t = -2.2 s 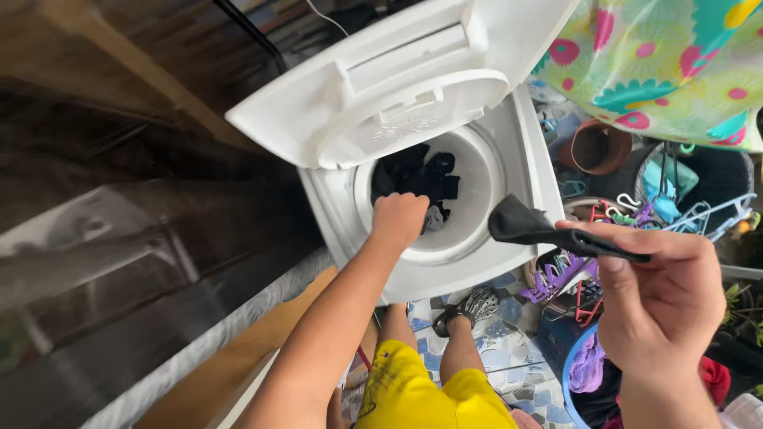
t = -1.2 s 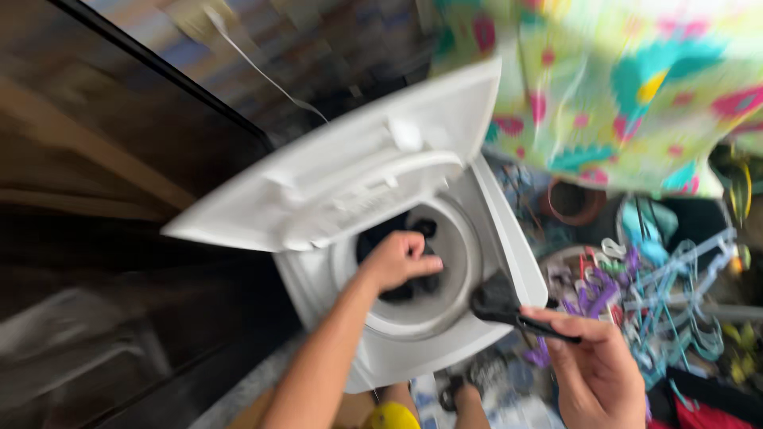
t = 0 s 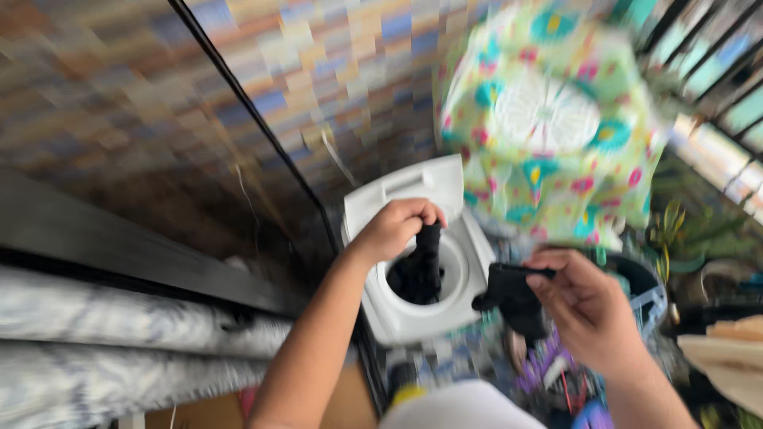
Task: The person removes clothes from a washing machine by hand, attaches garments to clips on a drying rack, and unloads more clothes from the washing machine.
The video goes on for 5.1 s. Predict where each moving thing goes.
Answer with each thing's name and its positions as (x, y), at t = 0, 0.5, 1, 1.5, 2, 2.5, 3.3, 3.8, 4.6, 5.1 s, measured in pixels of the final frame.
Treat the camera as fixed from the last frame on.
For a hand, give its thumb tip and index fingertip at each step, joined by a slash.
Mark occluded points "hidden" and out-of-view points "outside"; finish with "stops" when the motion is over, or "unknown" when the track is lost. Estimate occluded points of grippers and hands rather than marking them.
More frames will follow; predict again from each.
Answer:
black sock: (515, 298) (460, 285) (430, 306) (435, 298) (452, 265) (496, 251) outside outside outside outside
black sock: hidden hidden (401, 267) (409, 256) (425, 233) (482, 252) outside outside outside outside
left hand: (422, 222)/(422, 223) (405, 256)/(408, 255) (397, 251)/(389, 243) (406, 249)/(412, 250) (417, 225)/(419, 230) (488, 222)/(497, 219) outside outside outside outside
right hand: (537, 283)/(531, 267) (484, 294)/(483, 283) (454, 325)/(448, 309) (459, 312)/(457, 302) (472, 260)/(471, 250) (508, 235)/(508, 218) outside outside outside outside

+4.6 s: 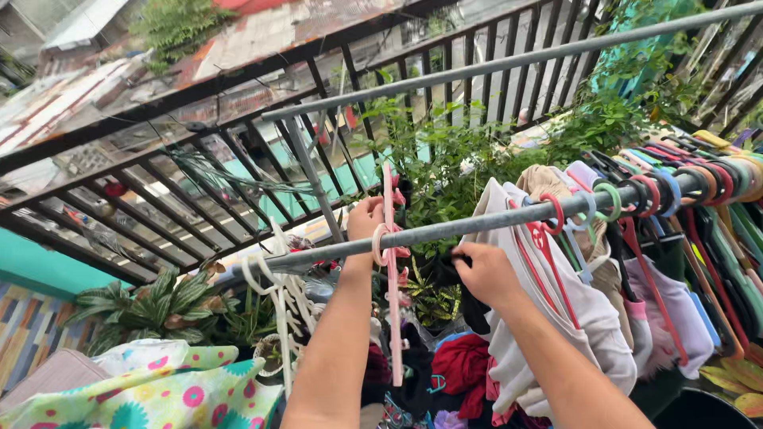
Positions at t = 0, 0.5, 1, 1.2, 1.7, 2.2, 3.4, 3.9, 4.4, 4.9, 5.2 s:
black sock: (472, 298) (428, 223) (428, 223) (425, 224) (424, 229) (420, 228) (418, 233) (403, 248) stops
black sock: (475, 307) (426, 229) (425, 230) (422, 230) (422, 234) (419, 235) (418, 239) (405, 253) stops
pink clip hanger: (391, 268) (385, 256) (388, 261) (383, 266) (380, 268) (379, 268) (384, 274) (378, 295) (378, 295) (390, 342) (390, 342)
left hand: (379, 198)/(377, 194) (406, 202)/(417, 206) (419, 220)/(411, 221) (418, 223)/(404, 219) (414, 226)/(401, 222) (410, 225)/(406, 216) (416, 228)/(408, 220) (397, 207)/(411, 222) (371, 304)/(388, 289) outside outside
right hand: (457, 260)/(456, 251) (426, 225)/(426, 218) (421, 221)/(421, 213) (425, 224)/(423, 217) (429, 230)/(424, 223) (424, 228)/(424, 222) (427, 226)/(422, 221) (432, 218)/(432, 213) (453, 327)/(450, 298) outside/(490, 422) outside

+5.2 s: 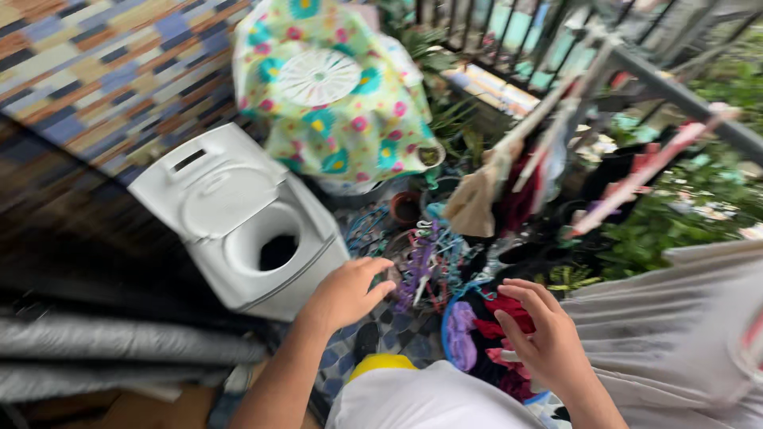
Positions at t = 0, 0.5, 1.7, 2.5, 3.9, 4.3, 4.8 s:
left hand: (392, 288)/(389, 265) (248, 279)/(240, 264) (277, 235)/(279, 232) (285, 239)/(282, 236) (259, 228)/(254, 222) (283, 238)/(282, 235) (285, 237)/(288, 228)
right hand: (497, 314)/(500, 288) (350, 279)/(345, 260) (293, 255)/(285, 241) (294, 254)/(286, 244) stops

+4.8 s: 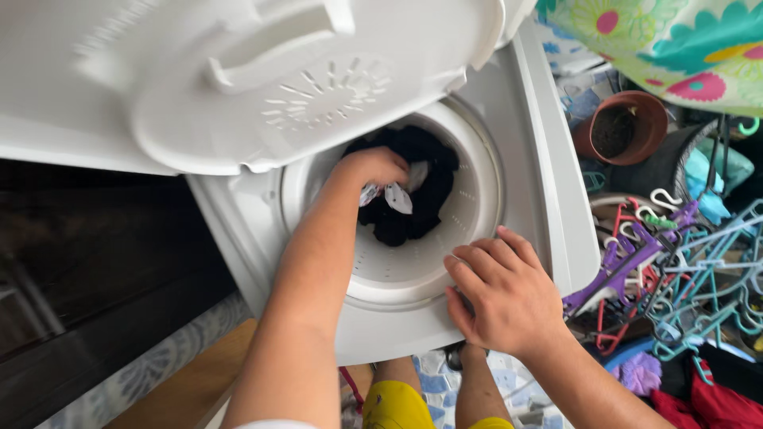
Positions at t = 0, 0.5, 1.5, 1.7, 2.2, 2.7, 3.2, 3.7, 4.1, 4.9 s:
gray patterned sock: (372, 193) (380, 264) (350, 194) (382, 155) (369, 177) stops
light gray sock: (398, 198) (446, 267) (568, 278) (465, 188) (520, 277) stops
black sock: hidden (437, 284) (484, 246) (481, 222) (423, 203) (428, 199) (479, 300) outside hidden hidden
black sock: hidden hidden hidden hidden (395, 233) (389, 246) (418, 353) outside hidden hidden
left hand: (401, 186)/(410, 169) (421, 223)/(434, 237) (344, 188)/(339, 181) (375, 145)/(366, 137) (378, 245)/(377, 232) (383, 236)/(393, 229) (437, 297)/(425, 265) outside unknown
right hand: (454, 290)/(451, 259) (464, 302)/(466, 242) (544, 232)/(506, 223) (493, 219)/(491, 163) (445, 220)/(450, 196) (448, 224)/(449, 202) (492, 269)/(479, 304) outside unknown

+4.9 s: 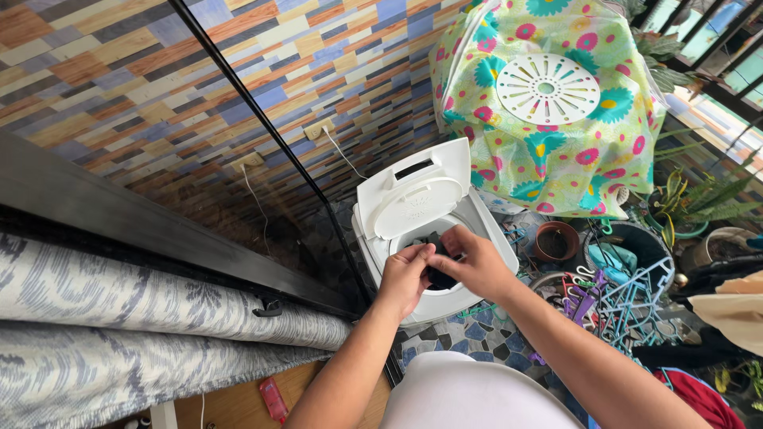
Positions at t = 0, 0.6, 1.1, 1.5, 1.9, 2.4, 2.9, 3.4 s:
black sock: (444, 265) (452, 254) (470, 260) (465, 272) (472, 263) (483, 253) (515, 245) (510, 264)
black sock: (434, 268) (439, 258) (459, 273) (454, 266) (460, 264) (461, 258) (423, 236) (442, 239)
left hand: (428, 248)/(436, 248) (425, 245)/(437, 243) (458, 271)/(464, 264) (444, 248)/(450, 236) (454, 246)/(462, 243) (440, 245)/(451, 232) (414, 220)/(416, 210) (418, 218)/(410, 210)
right hand: (433, 263)/(446, 246) (470, 240)/(464, 242) (486, 264)/(485, 247) (466, 271)/(454, 264) (480, 252)/(468, 244) (508, 240)/(474, 240) (528, 245)/(517, 243) (499, 269)/(496, 262)

